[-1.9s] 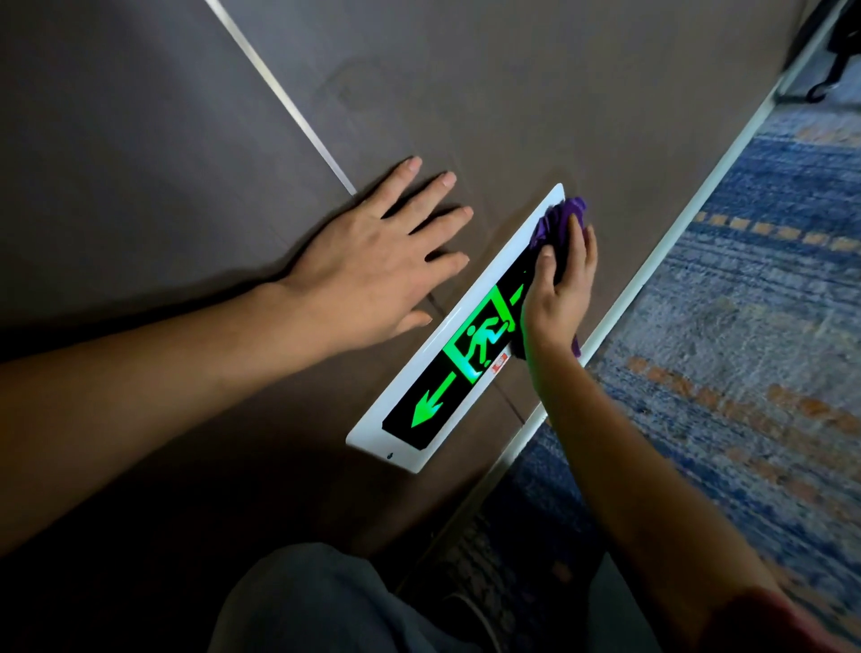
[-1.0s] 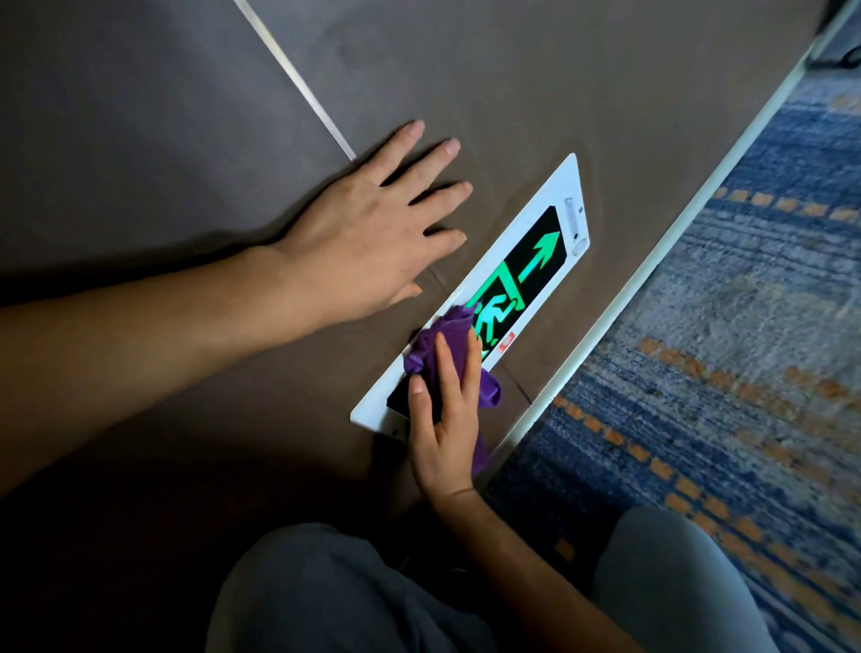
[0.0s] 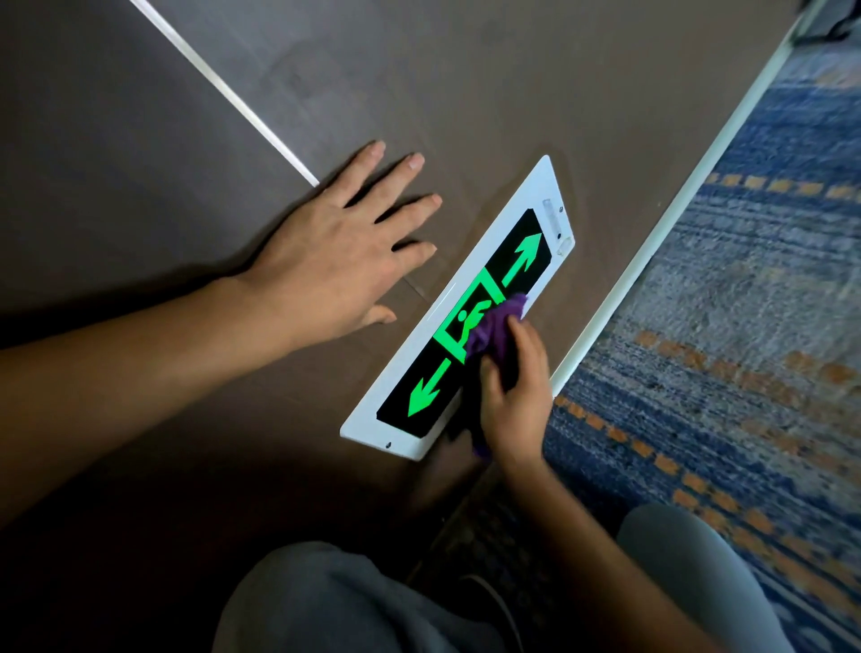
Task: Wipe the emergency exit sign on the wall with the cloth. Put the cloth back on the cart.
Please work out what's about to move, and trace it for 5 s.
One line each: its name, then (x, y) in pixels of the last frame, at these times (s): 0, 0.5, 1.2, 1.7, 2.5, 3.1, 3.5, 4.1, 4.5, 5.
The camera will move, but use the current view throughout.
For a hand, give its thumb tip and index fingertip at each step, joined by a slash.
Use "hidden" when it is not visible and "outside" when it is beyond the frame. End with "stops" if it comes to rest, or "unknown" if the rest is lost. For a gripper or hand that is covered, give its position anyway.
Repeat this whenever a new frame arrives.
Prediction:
purple cloth: (495, 342) (547, 219) (399, 459) (500, 351) (476, 468) (535, 468) (623, 519) outside hidden hidden
left hand: (394, 311)/(432, 233) (401, 305)/(437, 231) (407, 300)/(440, 234) (452, 337)/(440, 294) (452, 430)/(449, 379) (500, 440)/(508, 395) (622, 500)/(609, 406) outside/(790, 584) unknown
right hand: (484, 364)/(508, 321) (542, 247)/(556, 204) (408, 491)/(388, 435) (513, 389)/(509, 321) (501, 466)/(510, 293) (562, 548)/(607, 442) (671, 558)/(683, 516) outside unknown

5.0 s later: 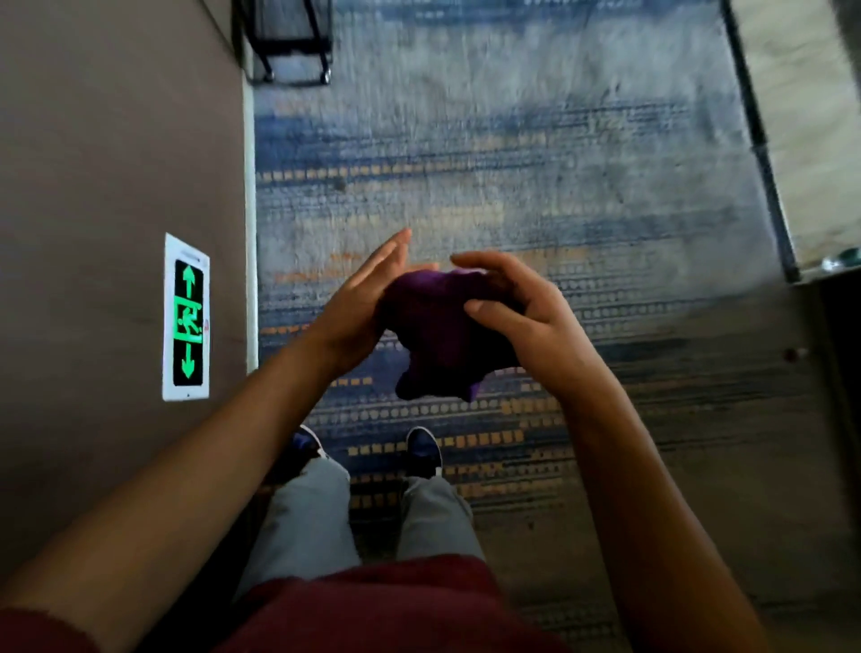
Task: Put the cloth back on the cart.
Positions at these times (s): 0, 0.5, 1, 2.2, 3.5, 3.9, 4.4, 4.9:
purple cloth: (444, 327) (568, 192) outside outside outside outside outside outside
left hand: (406, 255)/(412, 240) (517, 106)/(507, 61) outside outside outside outside outside outside
right hand: (470, 306)/(454, 263) (647, 123)/(657, 14) outside outside outside outside outside outside

